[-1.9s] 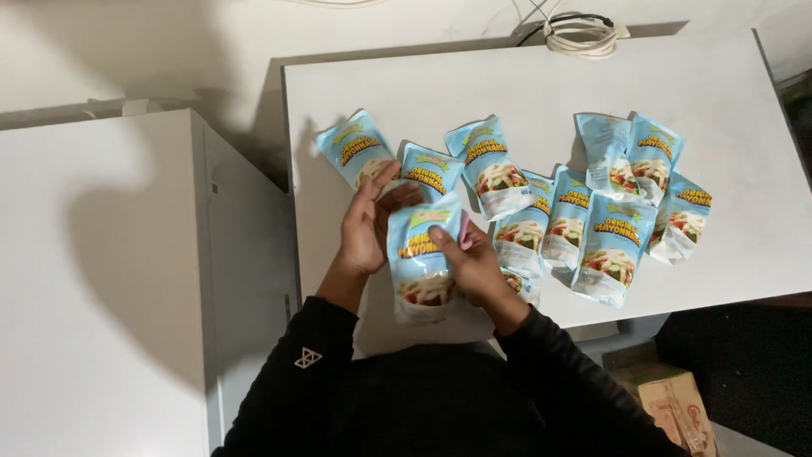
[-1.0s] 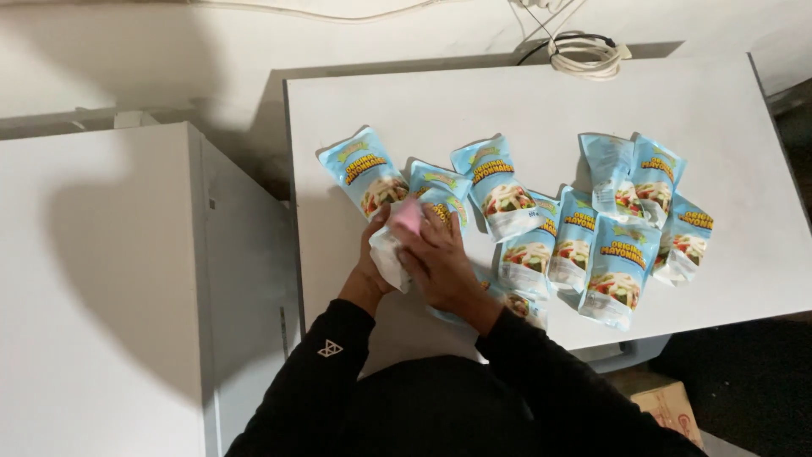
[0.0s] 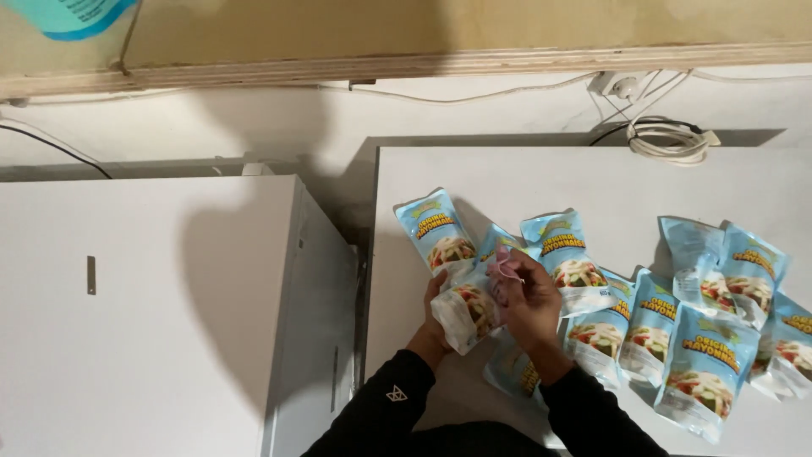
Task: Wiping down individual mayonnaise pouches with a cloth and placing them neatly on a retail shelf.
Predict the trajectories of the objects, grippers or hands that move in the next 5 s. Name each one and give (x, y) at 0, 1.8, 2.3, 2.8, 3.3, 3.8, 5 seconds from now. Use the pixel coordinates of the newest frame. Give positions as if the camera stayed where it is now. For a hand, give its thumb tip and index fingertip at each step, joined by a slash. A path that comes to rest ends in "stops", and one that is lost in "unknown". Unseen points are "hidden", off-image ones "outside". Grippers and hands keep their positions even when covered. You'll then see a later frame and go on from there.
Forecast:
light blue mayonnaise pouch: (473, 301) (478, 280) (477, 282) (474, 285) (479, 284) (488, 265) (499, 285)
pink cloth: (504, 268) hidden hidden hidden (456, 299) (465, 296) (504, 216)
left hand: (443, 270)/(468, 261) (489, 296)/(476, 264) (432, 271)/(455, 258) (440, 266)/(475, 263) (441, 256)/(489, 261) (449, 258)/(486, 258) (473, 250)/(504, 247)
right hand: (505, 274)/(510, 247) (439, 307)/(434, 276) (441, 324)/(426, 312) (435, 333)/(415, 326) (464, 308)/(446, 282) (482, 299)/(467, 287) (523, 248)/(513, 222)

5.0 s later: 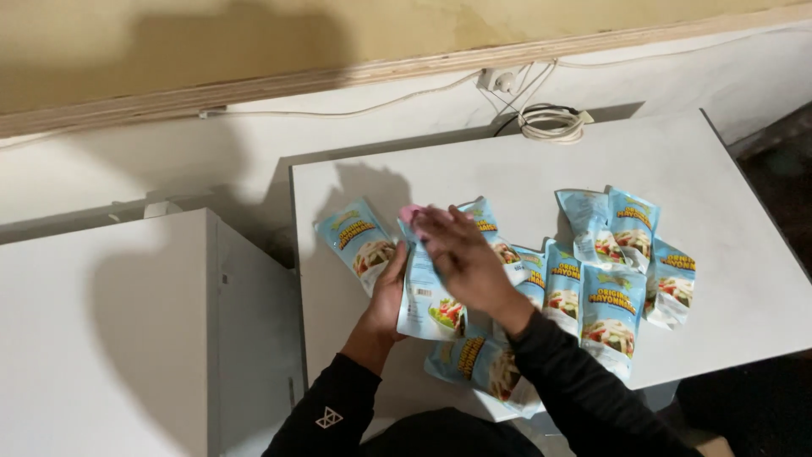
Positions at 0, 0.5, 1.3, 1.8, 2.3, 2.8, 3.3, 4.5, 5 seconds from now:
light blue mayonnaise pouch: (429, 282) (415, 284) (418, 252) (430, 252) (424, 257) (381, 225) (320, 96) outside outside
pink cloth: (414, 215) (416, 267) (445, 305) (476, 267) (473, 274) (455, 232) (425, 87) (296, 90) (274, 77)
left hand: (399, 253)/(428, 245) (389, 254)/(414, 245) (393, 225)/(390, 204) (422, 248)/(413, 237) (395, 237)/(398, 229) (317, 199)/(324, 183) outside outside outside
right hand: (436, 242)/(423, 219) (427, 285)/(412, 264) (414, 295)/(439, 261) (463, 242)/(463, 251) (465, 245)/(456, 238) (446, 200)/(435, 201) outside (250, 37)/(231, 0) (229, 15)/outside

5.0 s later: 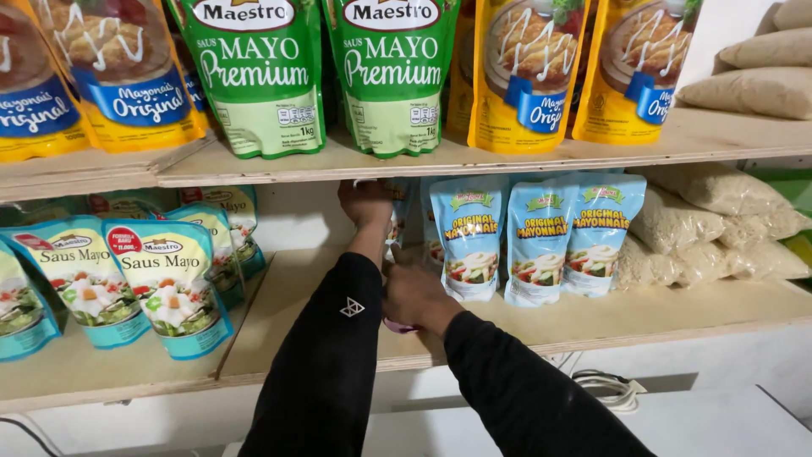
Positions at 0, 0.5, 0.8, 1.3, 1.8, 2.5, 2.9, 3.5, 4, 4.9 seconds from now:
left hand: (362, 172)/(374, 174) (370, 177)/(371, 183) (381, 191)/(382, 200) (389, 202)/(392, 200) (420, 283)/(415, 261) outside outside outside outside outside
right hand: (384, 296)/(390, 286) (381, 289)/(393, 284) (380, 280)/(390, 277) (384, 278)/(394, 278) (410, 352)/(413, 340) outside outside stops

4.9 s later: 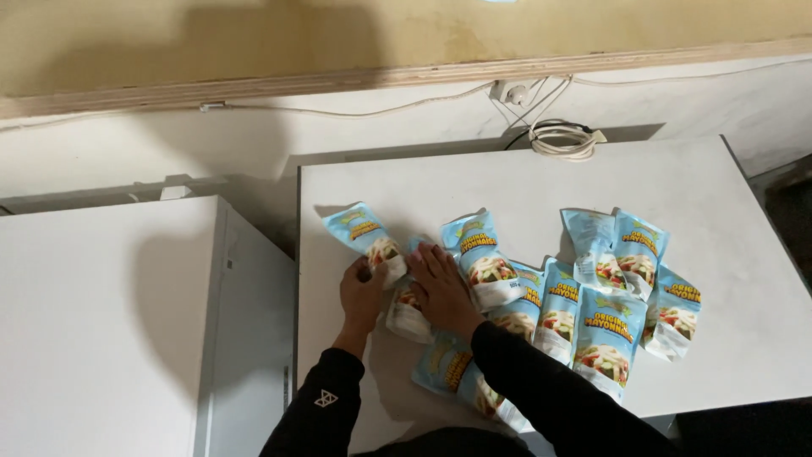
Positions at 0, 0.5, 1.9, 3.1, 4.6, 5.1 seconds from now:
light blue mayonnaise pouch: (368, 244) (381, 255) (428, 310) (426, 331) (436, 309) (431, 308)
pink cloth: hidden hidden (453, 269) (426, 289) (442, 293) (453, 300)
left hand: (385, 263)/(378, 273) (385, 262)/(354, 256) (402, 317)/(436, 303) (373, 297)/(418, 292) (396, 296)/(420, 294) (429, 301)/(443, 305)
right hand: (413, 285)/(408, 257) (427, 283)/(422, 258) (451, 284)/(438, 270) (410, 333)/(405, 324) (441, 306)/(431, 283) (454, 299)/(445, 290)

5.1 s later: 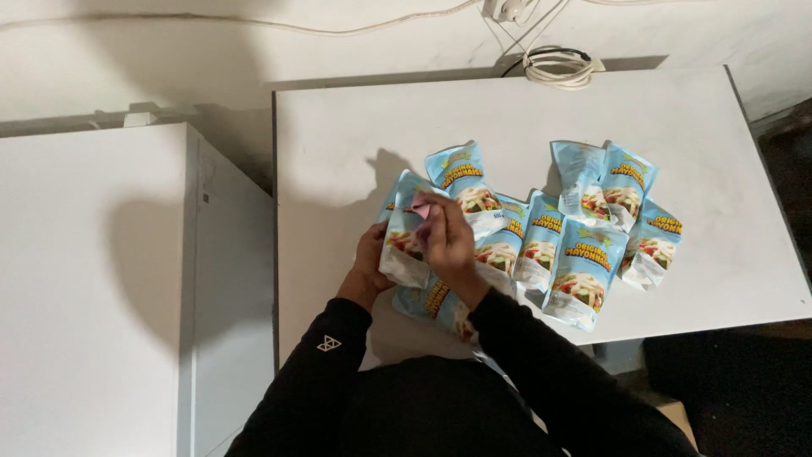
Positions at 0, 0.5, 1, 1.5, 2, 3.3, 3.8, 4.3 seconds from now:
light blue mayonnaise pouch: (406, 232) (404, 228) (404, 244) (414, 243) (404, 233) (380, 194) (425, 210) (408, 215)
pink cloth: (422, 218) (428, 193) (398, 198) (389, 210) (389, 237) (417, 226) (430, 230) (447, 234)
left hand: (403, 223)/(418, 229) (371, 196)/(409, 194) (388, 209)/(408, 212) (361, 197)/(405, 211) (367, 203)/(404, 215) (367, 157)/(362, 169) (416, 192)/(418, 183) (401, 188)/(399, 183)
right hand: (423, 217)/(415, 208) (423, 208)/(426, 184) (400, 221)/(386, 195) (374, 245)/(365, 232) (377, 281)/(375, 272) (400, 244)/(417, 186) (425, 218)/(425, 213) (450, 184)/(431, 186)

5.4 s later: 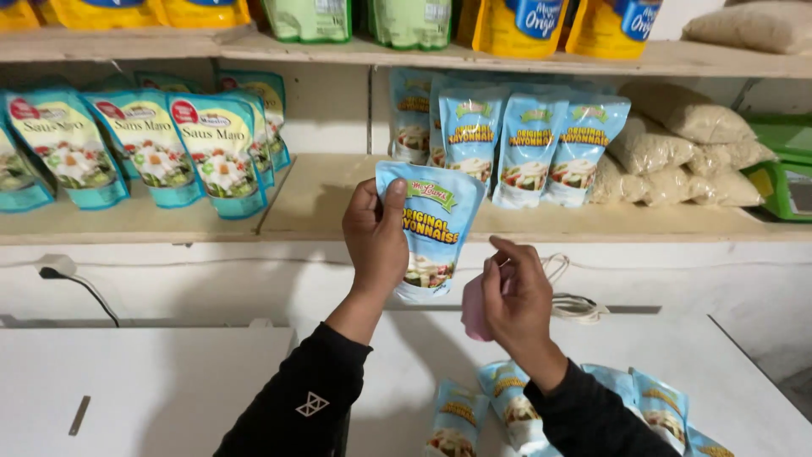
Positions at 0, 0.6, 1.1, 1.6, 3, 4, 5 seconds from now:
light blue mayonnaise pouch: (428, 230) (391, 142) (388, 137) (405, 152) (418, 143) (417, 133) hidden
pink cloth: (478, 308) (415, 292) (399, 286) (395, 272) (411, 265) (439, 289) (457, 421)
left hand: (404, 182)/(404, 191) (361, 99)/(365, 105) (362, 94)/(357, 92) (386, 100)/(384, 112) (426, 172)/(401, 160) (435, 257)/(443, 249) (446, 438)/(431, 415)
right hand: (490, 261)/(488, 239) (409, 251)/(385, 218) (368, 224)/(367, 217) (383, 226)/(385, 193) (402, 215)/(406, 204) (451, 274)/(437, 277) (463, 432)/(466, 411)

